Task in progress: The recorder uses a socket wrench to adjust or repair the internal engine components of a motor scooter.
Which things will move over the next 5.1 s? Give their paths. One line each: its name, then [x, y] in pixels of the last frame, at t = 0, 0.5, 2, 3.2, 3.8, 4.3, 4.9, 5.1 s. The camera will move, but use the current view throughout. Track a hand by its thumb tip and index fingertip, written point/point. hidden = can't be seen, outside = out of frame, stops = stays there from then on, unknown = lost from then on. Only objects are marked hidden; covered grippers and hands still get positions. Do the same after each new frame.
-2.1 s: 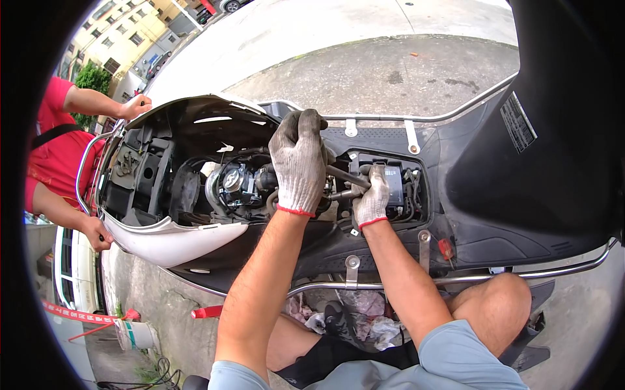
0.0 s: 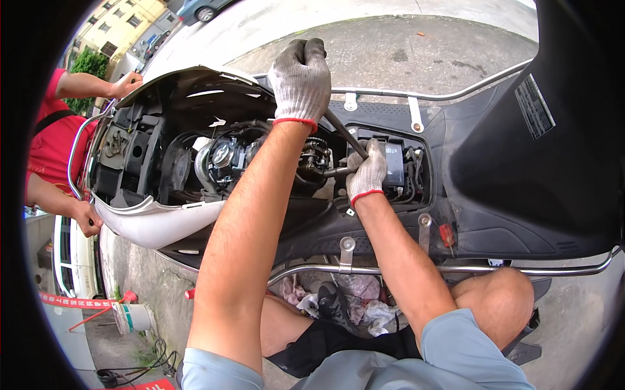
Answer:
long metal socket wrench: [342, 130] [342, 128] [313, 127] [327, 88] [331, 86] [332, 89] [325, 140] [329, 139]
right hand: [375, 139]/[360, 145] [376, 141]/[361, 145] [359, 110]/[346, 117] [363, 106]/[355, 120] [363, 109]/[355, 120] [368, 109]/[356, 113] [359, 109]/[347, 115] [355, 109]/[344, 114]

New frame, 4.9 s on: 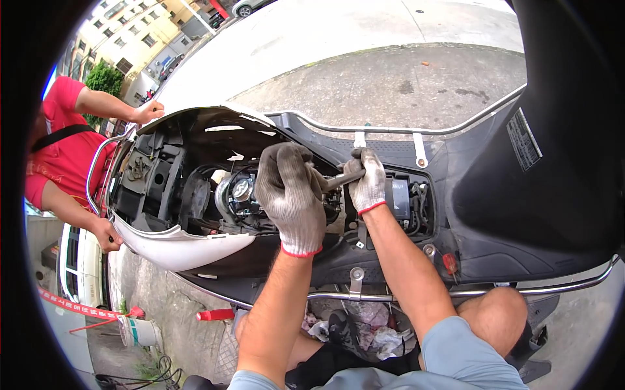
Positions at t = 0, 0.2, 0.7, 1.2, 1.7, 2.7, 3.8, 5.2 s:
long metal socket wrench: [337, 181] [340, 180] [332, 184] [331, 174] [332, 169] [331, 157] [340, 187] [350, 170]
left hand: [283, 146]/[302, 155] [291, 145]/[307, 158] [284, 144]/[299, 152] [297, 135]/[298, 138] [300, 122]/[302, 128] [296, 105]/[300, 109] [304, 141]/[314, 153] [322, 91]/[327, 103]
right hand: [368, 148]/[357, 154] [364, 149]/[354, 153] [361, 149]/[351, 153] [362, 144]/[354, 147] [366, 144]/[355, 146] [367, 144]/[356, 146] [378, 159]/[368, 162] [378, 180]/[368, 183]

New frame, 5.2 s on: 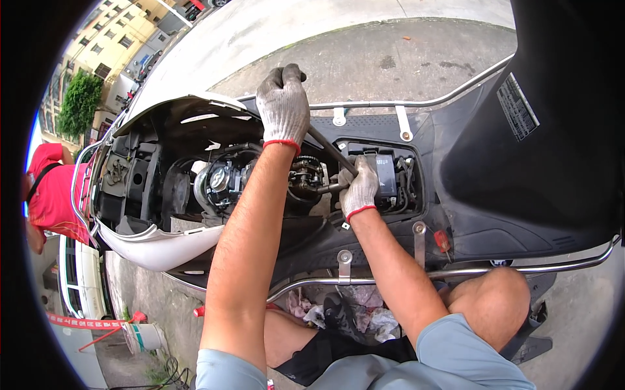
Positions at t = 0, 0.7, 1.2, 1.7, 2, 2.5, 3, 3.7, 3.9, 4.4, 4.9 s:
long metal socket wrench: [329, 147] [330, 144] [332, 142] [332, 142] [331, 142] [321, 160] [322, 146] [328, 122] [328, 122] stops
left hand: [292, 67]/[299, 80] [297, 64]/[303, 79] [303, 61]/[308, 75] [303, 61]/[309, 74] [302, 62]/[307, 74] [277, 98]/[291, 112] [275, 80]/[289, 93] [298, 47]/[302, 59] [297, 45]/[299, 55] [302, 45]/[306, 58] [304, 45]/[307, 57]
right hand: [360, 157]/[351, 160] [363, 156]/[352, 160] [364, 156]/[353, 161] [365, 158]/[353, 160] [363, 158]/[353, 160] [366, 142]/[357, 145] [360, 139]/[350, 142] stops

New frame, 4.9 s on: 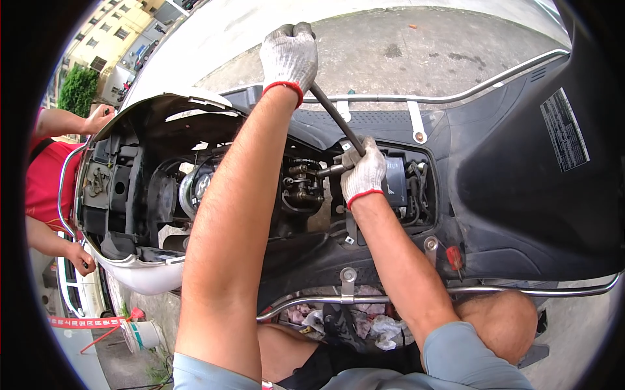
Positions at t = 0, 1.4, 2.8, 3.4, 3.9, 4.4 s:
long metal socket wrench: [334, 114] [307, 148] [320, 125] [309, 212] [307, 190] [304, 172]
left hand: [303, 28]/[307, 42] [234, 43]/[255, 54] [288, 26]/[296, 39] [208, 206]/[242, 208] [211, 159]/[229, 151] [215, 113]/[232, 116]
right hand: [371, 138]/[358, 141] [354, 150]/[340, 155] [360, 150]/[346, 155] [353, 149]/[340, 156] [348, 144]/[336, 149] [349, 141]/[338, 145]

